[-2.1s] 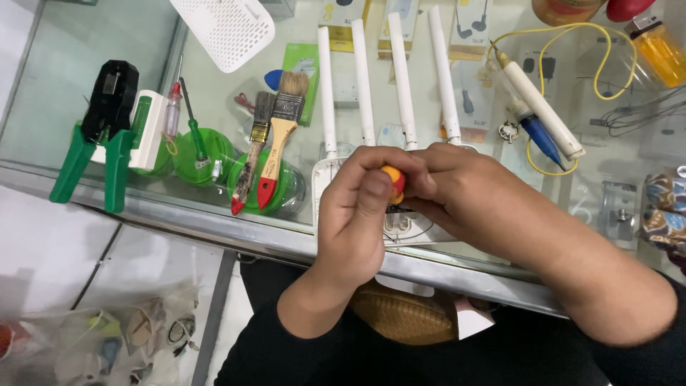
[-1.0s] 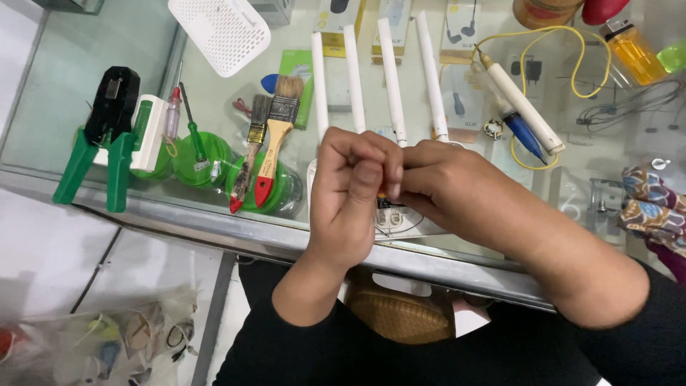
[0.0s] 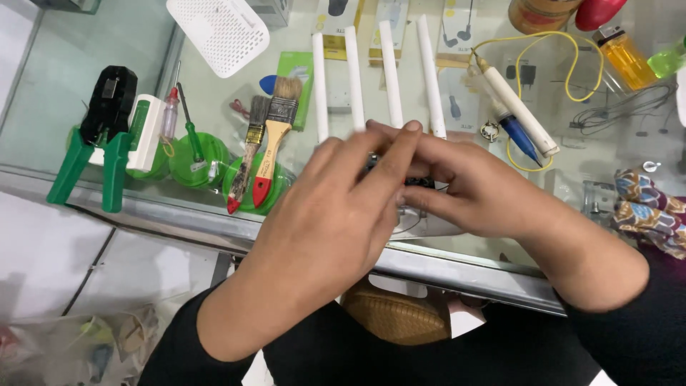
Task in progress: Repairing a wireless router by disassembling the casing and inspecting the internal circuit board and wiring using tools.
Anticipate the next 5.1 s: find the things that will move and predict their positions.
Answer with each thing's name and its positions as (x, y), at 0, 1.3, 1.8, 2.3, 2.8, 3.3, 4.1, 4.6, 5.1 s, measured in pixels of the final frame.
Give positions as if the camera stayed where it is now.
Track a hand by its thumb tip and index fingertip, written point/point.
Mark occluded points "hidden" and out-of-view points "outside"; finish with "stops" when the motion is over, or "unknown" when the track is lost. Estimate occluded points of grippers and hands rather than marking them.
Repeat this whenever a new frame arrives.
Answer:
red and yellow screwdriver: hidden (391, 179) (367, 191) (394, 164) (389, 158) (383, 162) (395, 179) (395, 167) (397, 166)
open white router with four antennas and circuit board: (407, 209) (391, 210) (380, 203) (391, 205) (393, 207) stops
left hand: (395, 192)/(413, 129) (398, 184)/(397, 170) (318, 207)/(333, 134) (401, 171)/(397, 139) (396, 164)/(391, 143) (391, 165)/(384, 144) (381, 177)/(414, 150) (388, 163)/(414, 134) (391, 169)/(415, 139)
right hand: (397, 193)/(373, 128) (378, 199)/(412, 183) (377, 212)/(362, 195) (394, 190)/(382, 180) (388, 193)/(401, 195) (384, 196)/(393, 193) (393, 200)/(379, 189) (376, 196)/(385, 180) (394, 195)/(387, 193)

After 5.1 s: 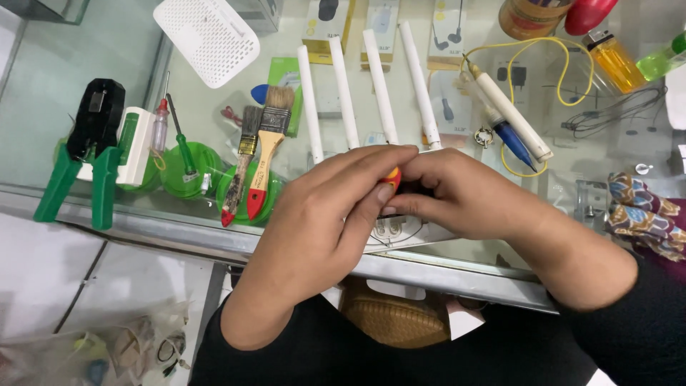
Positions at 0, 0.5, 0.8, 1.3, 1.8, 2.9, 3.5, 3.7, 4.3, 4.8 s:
red and yellow screwdriver: (392, 179) (384, 200) (380, 194) (375, 187) (370, 180) (373, 42) (372, 43) (371, 44) (379, 49) (375, 51)
open white router with four antennas and circuit board: (392, 218) (405, 196) (419, 229) (421, 231) (396, 214) (382, 204) stops
left hand: (386, 185)/(410, 153) (416, 205)/(389, 191) (444, 185)/(383, 152) (385, 200)/(400, 153) (396, 188)/(369, 164) (379, 26)/(366, 28) (383, 34)/(368, 39) (381, 33)/(368, 38) (390, 41)/(377, 45) (394, 41)/(383, 47)
right hand: (389, 206)/(383, 204) (385, 222)/(377, 197) (399, 196)/(385, 197) (398, 204)/(388, 201) (424, 194)/(378, 179) (594, 127)/(591, 139) (509, 118)/(506, 119) (496, 126)/(493, 129) (488, 130)/(476, 116) (477, 135)/(477, 137)

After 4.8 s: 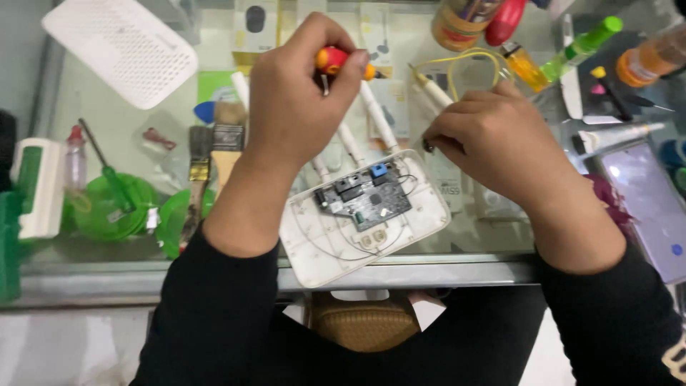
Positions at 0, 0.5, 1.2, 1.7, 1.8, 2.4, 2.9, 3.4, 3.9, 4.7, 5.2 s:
red and yellow screwdriver: (345, 64) (322, 37) (344, 208) (351, 201) (350, 201) (303, 204) (252, 194) (256, 199) (262, 202) (270, 205) (273, 207)
left hand: (363, 54)/(353, 61) (344, 29)/(298, 75) (355, 210)/(358, 193) (361, 206)/(364, 184) (358, 206)/(361, 184) (327, 210)/(309, 192) (235, 176)/(236, 177) (247, 183)/(248, 183) (255, 186)/(253, 190) (263, 191)/(261, 194) (273, 192)/(270, 196)
right hand: (435, 138)/(435, 141) (428, 142)/(429, 142) (424, 159)/(420, 154) (424, 165)/(421, 157) (418, 168)/(417, 163) (402, 179)/(378, 168) (378, 238)/(369, 229) (364, 253)/(349, 249) (437, 176)/(415, 163) (424, 152)/(428, 142) (437, 153)/(431, 146)

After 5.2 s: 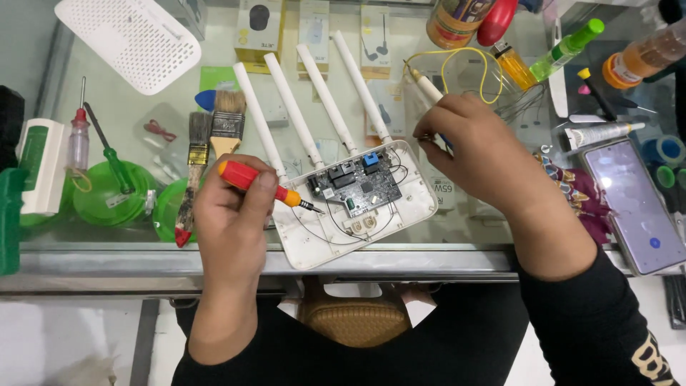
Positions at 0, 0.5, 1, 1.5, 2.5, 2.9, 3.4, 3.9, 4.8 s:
red and yellow screwdriver: (268, 188) (280, 195) (282, 185) (271, 182) (256, 178) (298, 194) (313, 199) (317, 199) (289, 198)
left hand: (268, 173)/(266, 177) (286, 190)/(287, 178) (287, 181)/(283, 173) (270, 175)/(269, 170) (245, 165)/(250, 162) (314, 193)/(300, 198) (331, 205)/(314, 200) (335, 207)/(318, 198) (293, 195)/(291, 187)
right hand: (427, 144)/(422, 137) (340, 200)/(345, 191) (345, 195)/(333, 183) (352, 185)/(335, 170) (360, 244)/(342, 234) (392, 239)/(360, 233) (379, 246)/(351, 237) (373, 247)/(350, 238) (350, 226)/(355, 222)

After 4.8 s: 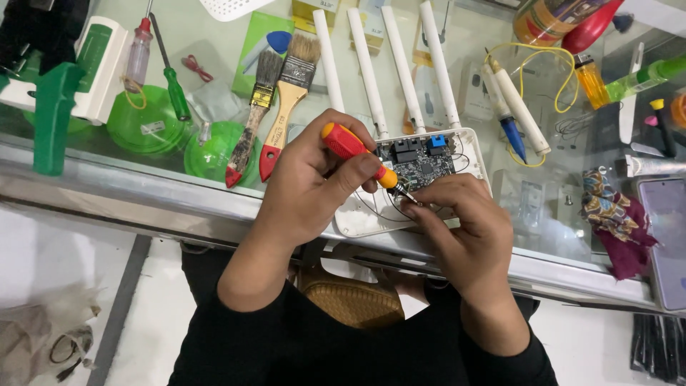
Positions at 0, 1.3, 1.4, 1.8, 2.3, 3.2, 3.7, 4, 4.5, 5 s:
red and yellow screwdriver: (367, 161) (374, 167) (373, 164) (361, 88) (392, 59) (448, 108) (474, 124) (477, 127) (471, 129) (468, 133)
left hand: (377, 158)/(367, 151) (386, 165)/(374, 154) (378, 155)/(369, 153) (367, 77)/(367, 78) (410, 51)/(405, 51) (472, 134)/(445, 116) (486, 139)/(480, 125) (489, 141)/(478, 127) (484, 145)/(472, 130) (478, 151)/(474, 132)
right hand: (408, 205)/(414, 202) (404, 209)/(416, 197) (414, 208)/(420, 195) (503, 76)/(488, 70) (469, 81)/(457, 66) (421, 143)/(433, 131) (450, 176)/(442, 148) (447, 175)/(446, 151) (445, 176)/(440, 152) (446, 175)/(436, 150)

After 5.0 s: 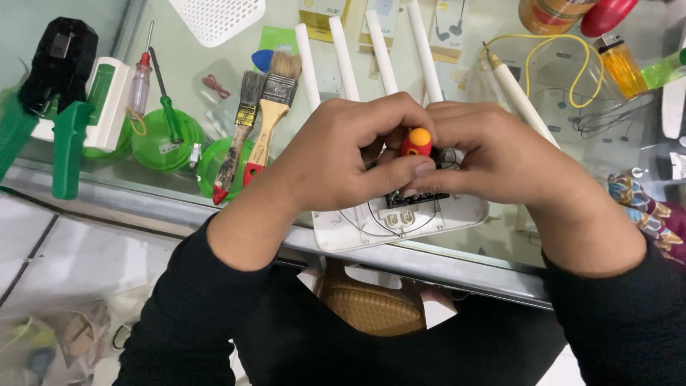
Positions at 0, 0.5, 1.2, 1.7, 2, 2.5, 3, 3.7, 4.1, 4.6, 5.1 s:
red and yellow screwdriver: (417, 148) (413, 154) (426, 175) (424, 184) (423, 186) (431, 189) (426, 179) (417, 187) (425, 190) (435, 194) (430, 189)
open white router with four antennas and circuit board: (399, 199) (399, 202) (411, 206) (413, 207) (411, 204) (398, 191) (403, 194) (406, 196) (410, 196) (407, 195) (403, 198)
left hand: (427, 167)/(424, 145) (431, 177)/(414, 141) (421, 168)/(437, 155) (413, 181)/(436, 171) (455, 199)/(435, 160) (450, 199)/(439, 182) (457, 189)/(453, 157) (416, 193)/(415, 174) (452, 155)/(399, 198) (433, 169)/(448, 168) (439, 171)/(432, 166)
right hand: (408, 190)/(399, 163) (402, 203)/(409, 173) (418, 194)/(406, 180) (420, 200)/(402, 188) (420, 207)/(407, 189) (423, 167)/(406, 156) (428, 164)/(408, 163) (433, 155)/(391, 160) (439, 155)/(397, 162) (430, 155)/(392, 160) (431, 161)/(410, 172)

